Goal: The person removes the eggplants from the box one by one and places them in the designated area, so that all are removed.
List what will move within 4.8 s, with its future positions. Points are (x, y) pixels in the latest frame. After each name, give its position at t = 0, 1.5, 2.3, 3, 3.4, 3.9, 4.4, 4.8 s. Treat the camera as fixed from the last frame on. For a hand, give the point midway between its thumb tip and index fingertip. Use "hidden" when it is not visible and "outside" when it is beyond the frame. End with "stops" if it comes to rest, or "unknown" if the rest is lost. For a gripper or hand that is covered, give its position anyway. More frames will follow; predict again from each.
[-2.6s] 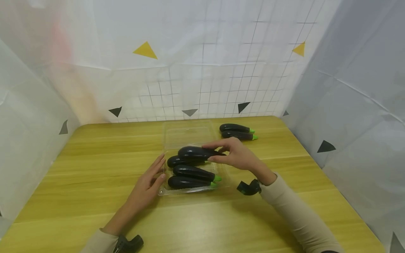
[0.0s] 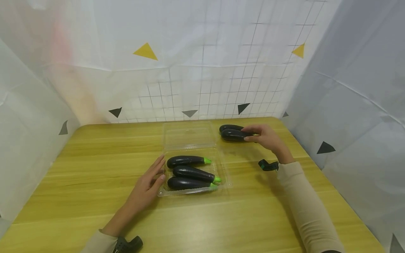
dark purple eggplant: (239, 136) (241, 144) stops
right hand: (247, 135) (249, 142) (248, 141) (249, 142) (251, 138) (251, 130) (244, 128) (232, 135)

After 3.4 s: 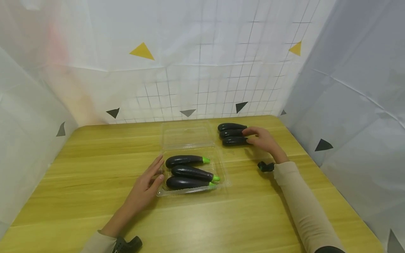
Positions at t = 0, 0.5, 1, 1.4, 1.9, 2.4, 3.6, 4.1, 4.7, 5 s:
right hand: (249, 136) (249, 128) (242, 127) (230, 134) (219, 144) (210, 154) (200, 170) stops

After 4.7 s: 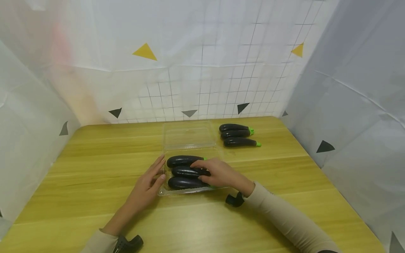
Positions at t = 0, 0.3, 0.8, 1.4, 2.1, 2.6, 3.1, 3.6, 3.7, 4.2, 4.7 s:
dark purple eggplant: (192, 171) (192, 171) (192, 168) (193, 164) (198, 159) (200, 158) (205, 152) (208, 149) (210, 149) (215, 147) (221, 146)
right hand: (199, 172) (199, 171) (200, 169) (203, 164) (208, 159) (210, 157) (214, 153) (218, 151) (219, 151) (225, 149) (231, 147)

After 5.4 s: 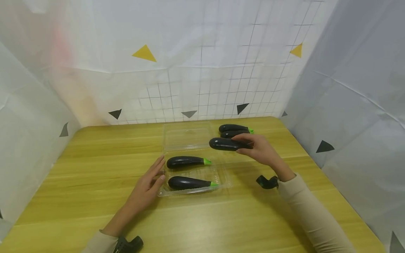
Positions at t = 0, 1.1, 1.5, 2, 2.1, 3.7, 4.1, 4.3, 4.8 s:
dark purple eggplant: (228, 145) (237, 145) (238, 144) (239, 145) (239, 145) (241, 150) stops
right hand: (239, 146) (247, 144) (250, 145) (251, 146) stops

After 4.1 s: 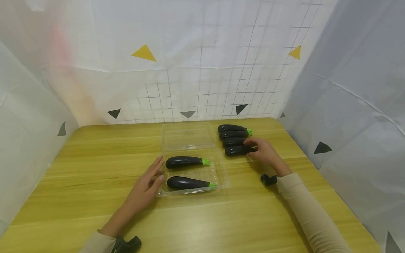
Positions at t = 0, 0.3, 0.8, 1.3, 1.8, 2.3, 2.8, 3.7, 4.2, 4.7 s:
right hand: (250, 149) (250, 149) (250, 149) (249, 150) (248, 150) (248, 150) (248, 150) (234, 146) (221, 149) (209, 156)

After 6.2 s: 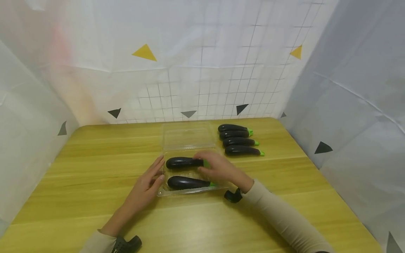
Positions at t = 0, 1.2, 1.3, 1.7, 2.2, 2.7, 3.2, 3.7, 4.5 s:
dark purple eggplant: (185, 162) (186, 165) (186, 165) (186, 164) (186, 162) (188, 159) (193, 155) (199, 152) (210, 152)
right hand: (200, 164) (201, 165) (201, 164) (200, 163) (202, 161) (204, 158) (210, 155) (216, 153) (227, 154)

